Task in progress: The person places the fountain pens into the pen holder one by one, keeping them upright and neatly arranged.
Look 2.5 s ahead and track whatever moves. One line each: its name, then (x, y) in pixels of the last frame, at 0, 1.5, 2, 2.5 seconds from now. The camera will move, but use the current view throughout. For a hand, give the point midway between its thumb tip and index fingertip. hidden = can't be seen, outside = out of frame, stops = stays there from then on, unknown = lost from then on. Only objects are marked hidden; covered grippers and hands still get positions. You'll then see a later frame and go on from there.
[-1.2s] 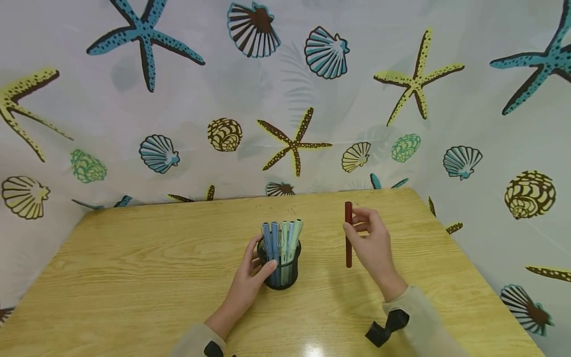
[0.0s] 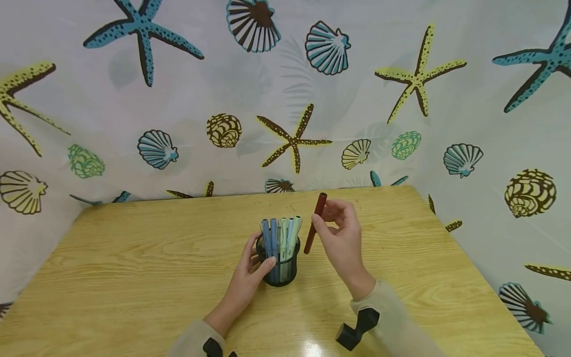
dark red fountain pen: (314, 223) (288, 251) stops
right hand: (301, 206) (277, 229) (279, 230) (287, 229)

